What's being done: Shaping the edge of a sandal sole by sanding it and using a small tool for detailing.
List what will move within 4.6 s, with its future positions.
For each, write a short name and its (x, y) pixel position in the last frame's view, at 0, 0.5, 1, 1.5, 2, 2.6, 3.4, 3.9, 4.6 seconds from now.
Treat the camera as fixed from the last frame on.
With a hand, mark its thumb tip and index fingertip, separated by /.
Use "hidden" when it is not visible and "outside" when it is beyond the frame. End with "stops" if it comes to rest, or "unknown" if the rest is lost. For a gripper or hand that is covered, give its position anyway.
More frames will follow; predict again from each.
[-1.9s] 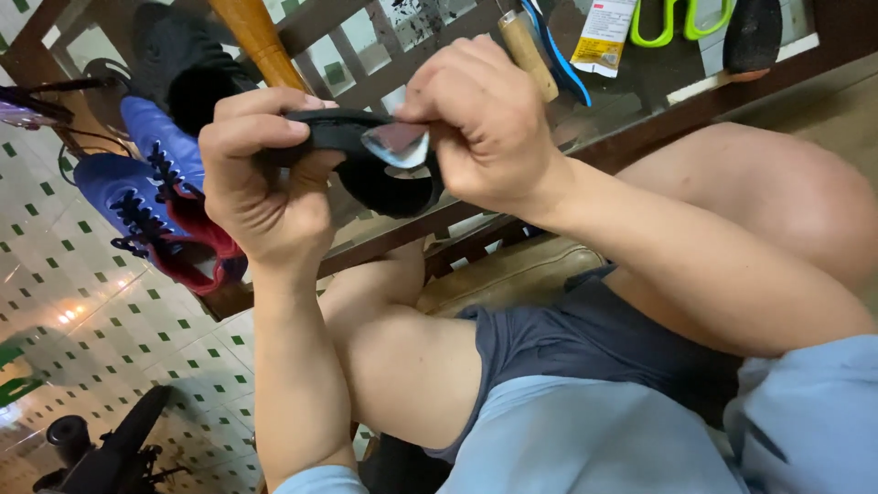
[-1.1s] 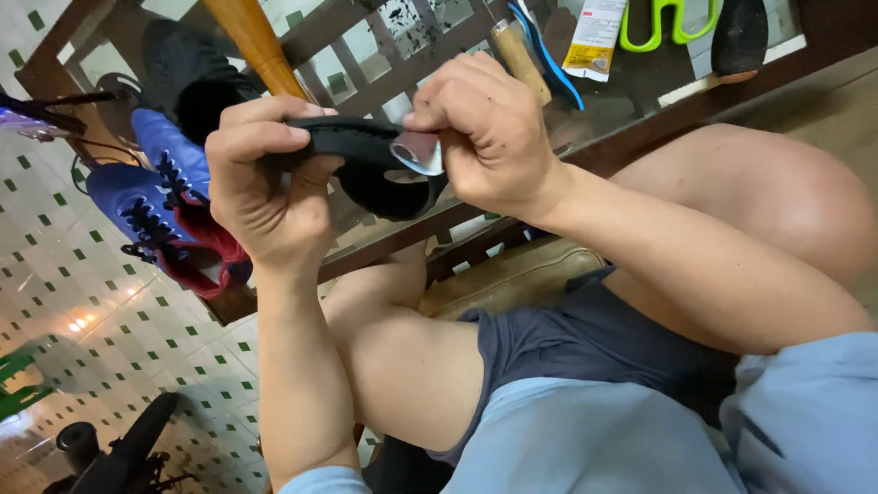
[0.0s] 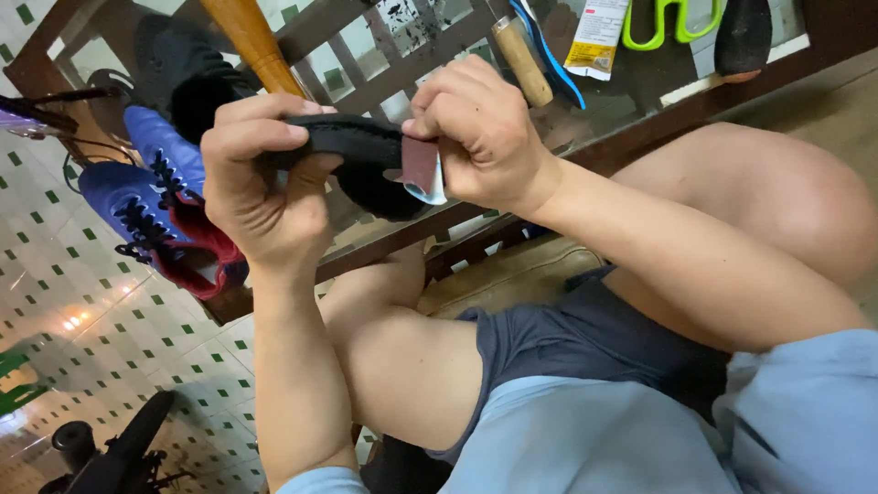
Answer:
folded reddish sandpaper: (421, 167) (435, 144) (426, 171) (409, 158) (427, 175) (397, 153) (428, 96) (413, 155) (412, 155)
right hand: (410, 117)/(431, 139) (434, 111)/(432, 130) (421, 121)/(445, 143) (416, 112)/(419, 134) (423, 122)/(442, 144) (434, 113)/(414, 129) (445, 111)/(455, 118) (443, 118)/(435, 135) (420, 106)/(428, 129)

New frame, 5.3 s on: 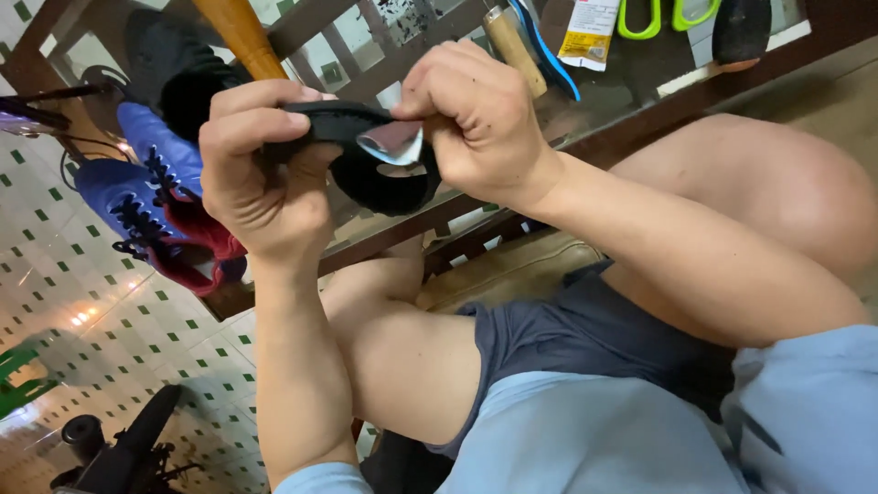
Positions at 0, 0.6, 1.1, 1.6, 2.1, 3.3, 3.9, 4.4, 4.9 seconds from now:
black slide sandal: (348, 144) (358, 138) (352, 137) (350, 135) (348, 140) (352, 135) (357, 137) (351, 136) (348, 118)
folded reddish sandpaper: (394, 141) (412, 140) (414, 146) (414, 126) (412, 154) (403, 143) (436, 151) (430, 143) (436, 136)
left hand: (322, 131)/(294, 130) (336, 123)/(300, 134) (333, 131)/(301, 134) (310, 121)/(269, 132) (319, 124)/(286, 135) (327, 125)/(298, 129) (322, 125)/(288, 130) (173, 135)/(92, 111) outside
right hand: (436, 106)/(413, 119) (421, 87)/(423, 111) (414, 83)/(411, 116) (417, 81)/(408, 99) (429, 91)/(417, 118) (407, 69)/(398, 98) (411, 95)/(431, 115) (404, 89)/(421, 105) (410, 86)/(422, 99)

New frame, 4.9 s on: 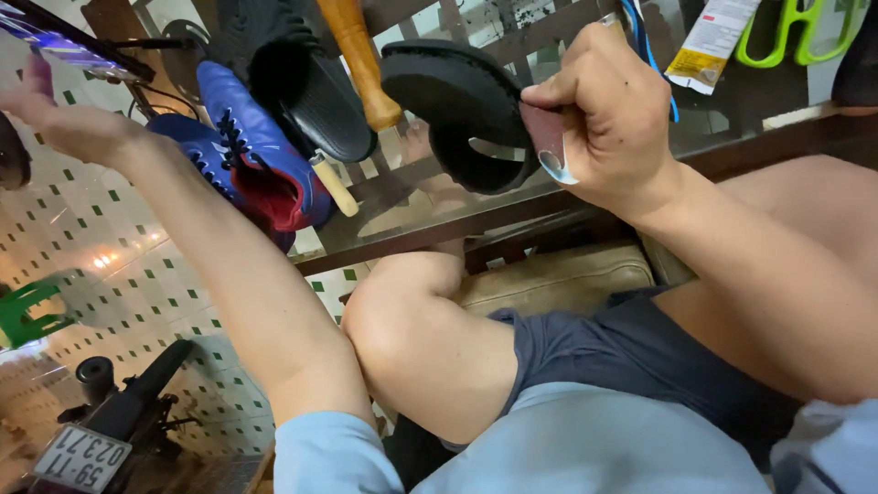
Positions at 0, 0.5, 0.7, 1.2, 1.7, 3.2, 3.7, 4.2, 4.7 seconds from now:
black slide sandal: (460, 110) (462, 105) (462, 102) (484, 111) (471, 121) (448, 161) (443, 171) (433, 149) (435, 146)
folded reddish sandpaper: (547, 140) (552, 139) (551, 135) (546, 125) (542, 122) hidden hidden hidden hidden
wooden-handled knife: (674, 53) (674, 53) (674, 53) (674, 53) (674, 53) (674, 53) (655, 66) (644, 45) (554, 131)
left hand: (7, 104)/(28, 54) outside/(37, 135) (1, 107)/outside (497, 50)/(463, 14) (465, 76)/(439, 15) (389, 115)/(357, 80) (368, 121)/(366, 82) (359, 104)/(352, 75) (361, 104)/(358, 83)

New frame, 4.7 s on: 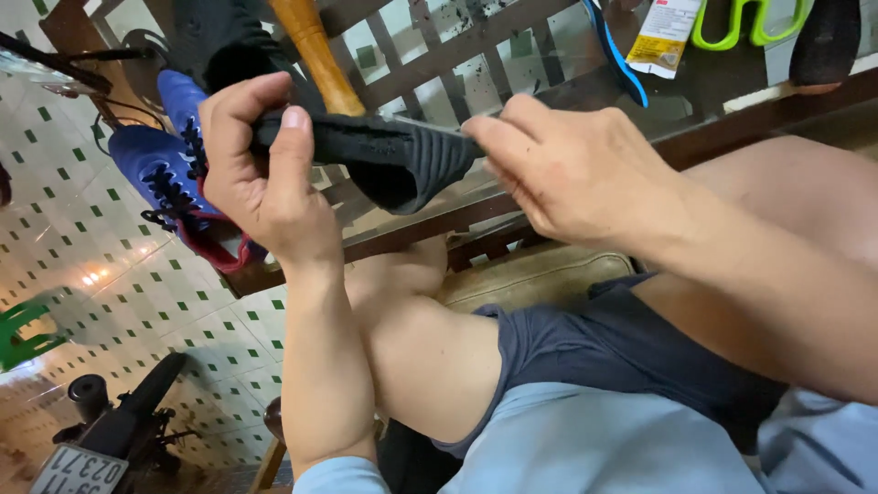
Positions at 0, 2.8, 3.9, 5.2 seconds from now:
black slide sandal: (373, 151) (384, 147) (197, 278) (349, 190)
wooden-handled knife: (460, 134) (610, 53) stops
left hand: (291, 113)/(287, 92) (300, 106)/(302, 91) (81, 378)/(58, 381) (278, 158)/(256, 160)
right hand: (495, 157)/(476, 129) (745, 4)/(744, 42) (509, 198)/(565, 112) (450, 122)/(401, 98)

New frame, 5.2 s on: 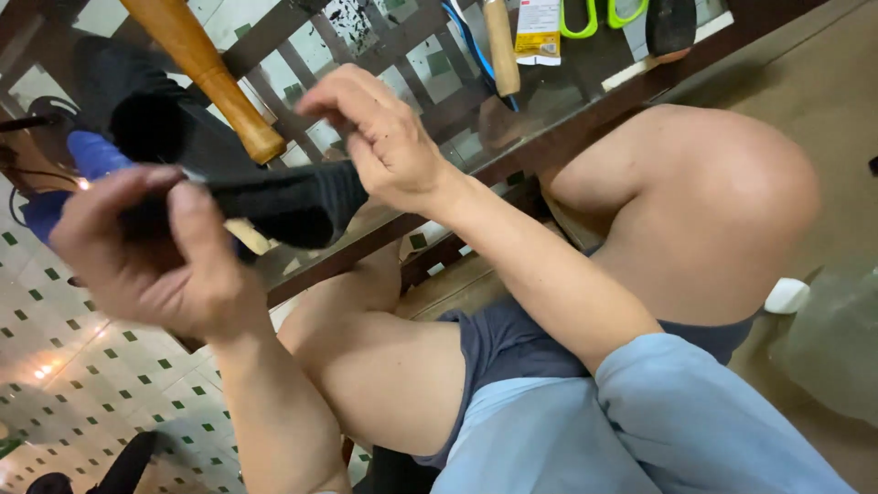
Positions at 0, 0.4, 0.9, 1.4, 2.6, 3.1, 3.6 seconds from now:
black slide sandal: (254, 203) (280, 173) (284, 190) (296, 168) (274, 175) (274, 150) (277, 142)
awl with pale wooden handle: (247, 236) (247, 236) (247, 236) (247, 236) (517, 217) (401, 137) (400, 143)
left hand: (174, 181)/(149, 184) (243, 144)/(216, 128) (241, 167)/(220, 165) (312, 135)/(241, 122) (159, 121)/(126, 74) (143, 109)/(171, 82) (156, 107)/(187, 85)
right hand: (359, 133)/(303, 116) (299, 169)/(264, 135) (327, 168)/(298, 147) (362, 162)/(357, 161) (586, 216)/(593, 201) (405, 142)/(415, 134) (408, 142)/(406, 136)

